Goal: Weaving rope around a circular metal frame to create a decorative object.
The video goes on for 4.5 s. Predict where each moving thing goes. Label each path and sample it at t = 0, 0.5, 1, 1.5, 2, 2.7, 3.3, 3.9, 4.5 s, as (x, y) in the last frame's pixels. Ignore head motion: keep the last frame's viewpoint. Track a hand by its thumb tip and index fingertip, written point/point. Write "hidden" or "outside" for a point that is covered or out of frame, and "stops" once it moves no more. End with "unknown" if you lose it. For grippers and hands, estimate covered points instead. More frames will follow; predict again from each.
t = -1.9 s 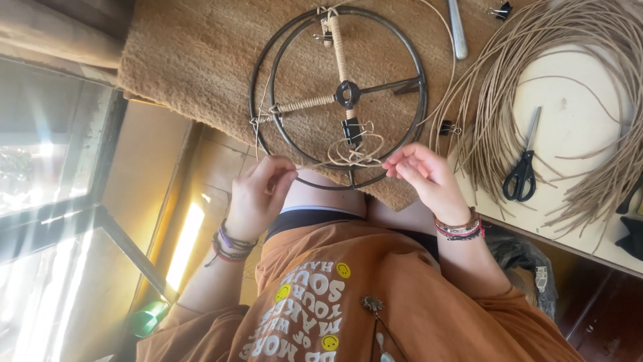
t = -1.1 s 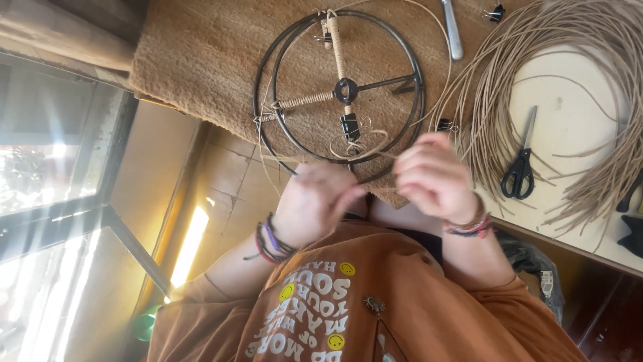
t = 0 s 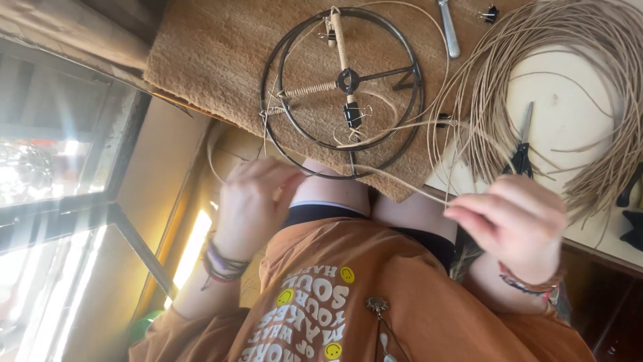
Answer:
long tan rope strand: (387, 176) (374, 206) (374, 202) (381, 162) (388, 189) (366, 166) (402, 174) (365, 168) (312, 140)
left hand: (300, 177)/(297, 175) (339, 200)/(354, 175) (358, 221)/(380, 183) (383, 185)/(384, 150) (393, 218)/(399, 166) (291, 159)/(283, 157) (387, 232)/(395, 173) (288, 148)/(278, 163) (243, 131)/(244, 122)
right hand: (447, 205)/(457, 203) (395, 204)/(404, 195) (383, 206)/(388, 200) (383, 162)/(382, 154) (384, 189)/(411, 186) (433, 179)/(451, 182) (378, 193)/(393, 186) (439, 186)/(452, 177) (386, 154)/(382, 132)

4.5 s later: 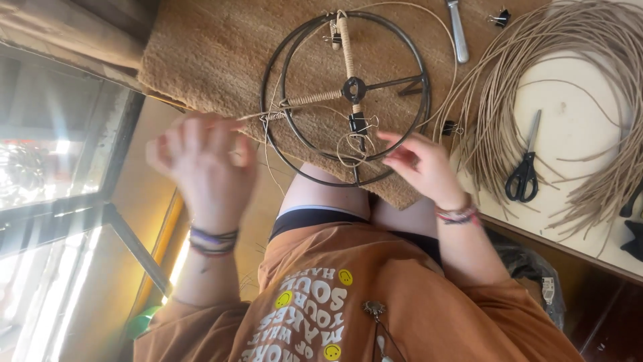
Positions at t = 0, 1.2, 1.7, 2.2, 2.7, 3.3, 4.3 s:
long tan rope strand: (311, 146) (392, 209) (376, 198) (381, 194) (378, 179) (379, 201) (345, 163)
left hand: (242, 138)/(242, 129) (346, 187)/(353, 176) (362, 230)/(378, 177) (371, 207)/(375, 194) (311, 178)/(315, 173) (344, 196)/(366, 170) (310, 155)/(304, 156)
right hand: (385, 160)/(381, 138) (440, 186)/(447, 189) (382, 195)/(392, 194) (386, 193)/(395, 190) (432, 189)/(446, 188) (396, 207)/(405, 202) (368, 163)/(364, 156)

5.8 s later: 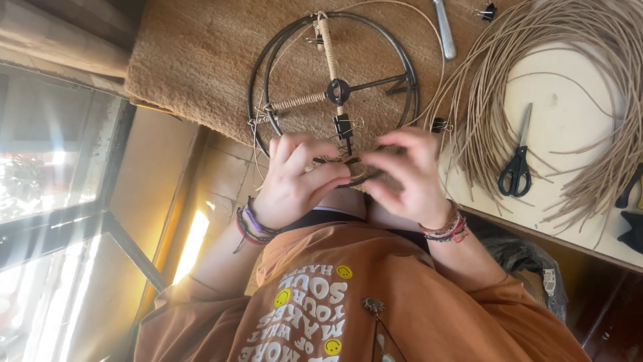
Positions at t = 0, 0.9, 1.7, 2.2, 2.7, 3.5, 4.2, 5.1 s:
long tan rope strand: (354, 167) (371, 192) (374, 201) (374, 201) (377, 197) (359, 218) (359, 168) (384, 179)
left hand: (351, 179)/(350, 169) (343, 196)/(332, 197) (350, 211)/(360, 177) (372, 227)/(378, 191) (346, 202)/(346, 196) (341, 215)/(343, 213) (356, 176)/(359, 172) (324, 189)/(317, 193)
right hand: (362, 183)/(364, 159) (395, 189)/(403, 190) (384, 196)/(410, 196) (364, 201)/(387, 202) (400, 193)/(414, 189) (371, 216)/(379, 210) (355, 179)/(363, 174) (455, 162)/(466, 168)

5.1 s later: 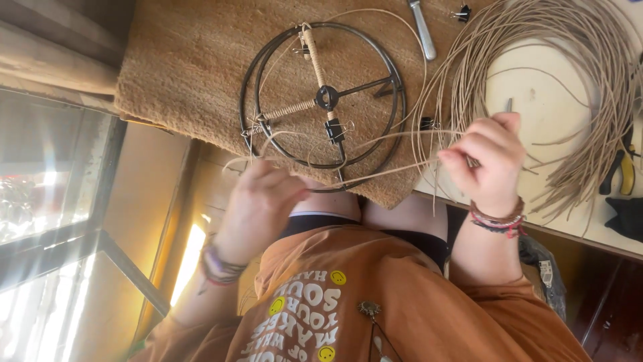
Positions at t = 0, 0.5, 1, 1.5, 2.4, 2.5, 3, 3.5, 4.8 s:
long tan rope strand: (372, 176) (358, 178) (352, 180) (351, 188) (353, 199) (345, 207) (351, 171) (350, 162) (346, 171)
left hand: (314, 189)/(308, 193) (286, 184)/(283, 181) (256, 183)/(254, 180) (286, 171)/(290, 170) (348, 213)/(361, 192) (307, 198)/(317, 197) (346, 177)/(339, 167) (322, 168)/(318, 165) (342, 207)/(322, 152)
right hand: (439, 155)/(451, 161) (425, 173)/(442, 174) (432, 175)/(453, 177) (399, 195)/(406, 190) (356, 203)/(359, 201) (370, 201)/(369, 199) (358, 167)/(355, 155) (377, 145)/(393, 148) (350, 153)/(364, 147)

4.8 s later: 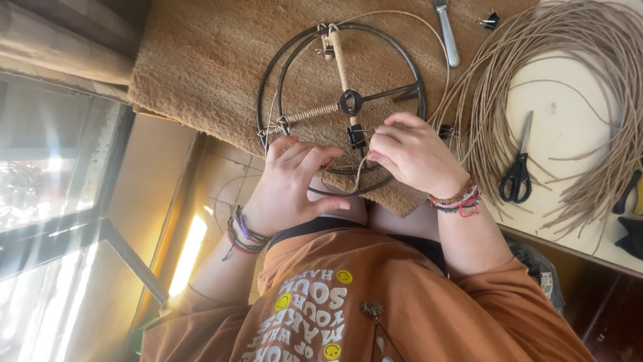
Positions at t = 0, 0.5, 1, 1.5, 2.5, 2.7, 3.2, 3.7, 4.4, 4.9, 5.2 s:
long tan rope strand: (360, 173) (379, 190) (372, 177) (379, 201) (373, 209) (355, 169) (358, 171) (355, 178) (349, 146) (346, 147) (346, 142)
black binder clip: (356, 136) (356, 136) (356, 136) (356, 136) (356, 136) (356, 136) (356, 136) (356, 136) (358, 136) (389, 132) (420, 95)
left hand: (355, 210)/(338, 152) (331, 195)/(327, 194) (303, 174)/(301, 169) (380, 241)/(389, 192) (351, 211)/(367, 189) (271, 157)/(263, 161) (293, 165)/(294, 161) (314, 162)/(308, 165) (341, 145)/(343, 138) (318, 150)/(333, 157) (325, 150)/(324, 152)
right hand: (365, 155)/(379, 150) (417, 187)/(435, 183) (443, 177)/(459, 182) (373, 199)/(399, 200) (385, 206)/(392, 203) (439, 195)/(446, 188) (415, 205)/(421, 200) (405, 199)/(412, 197) (387, 125)/(369, 134) (403, 129)/(397, 131) (413, 114)/(420, 99)

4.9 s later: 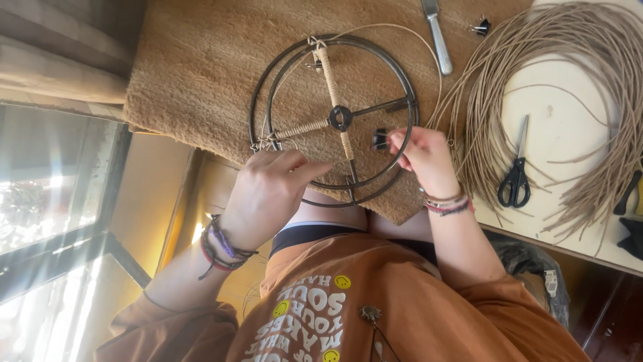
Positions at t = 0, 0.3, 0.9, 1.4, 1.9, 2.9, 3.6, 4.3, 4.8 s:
long tan rope strand: (337, 161) (336, 155) (347, 161) (380, 148) (348, 175) (337, 180) (369, 174) (394, 147) (375, 228)
black binder clip: (381, 139) (410, 103) (406, 107) stops
left hand: (308, 165)/(324, 170) (315, 164)/(315, 165) (345, 185)/(341, 158) (382, 155)/(368, 155) (332, 179)/(337, 188) (295, 194)/(271, 204) (333, 158)/(330, 165) (319, 162)/(329, 166) (322, 165)/(333, 169)
right hand: (396, 135)/(390, 137) (404, 121)/(410, 106) (378, 147)/(372, 161) (386, 145)/(378, 149) (382, 146)/(415, 139) (370, 198)/(369, 211) (390, 185)/(390, 176) (460, 155)/(457, 153) (511, 153)/(497, 149)

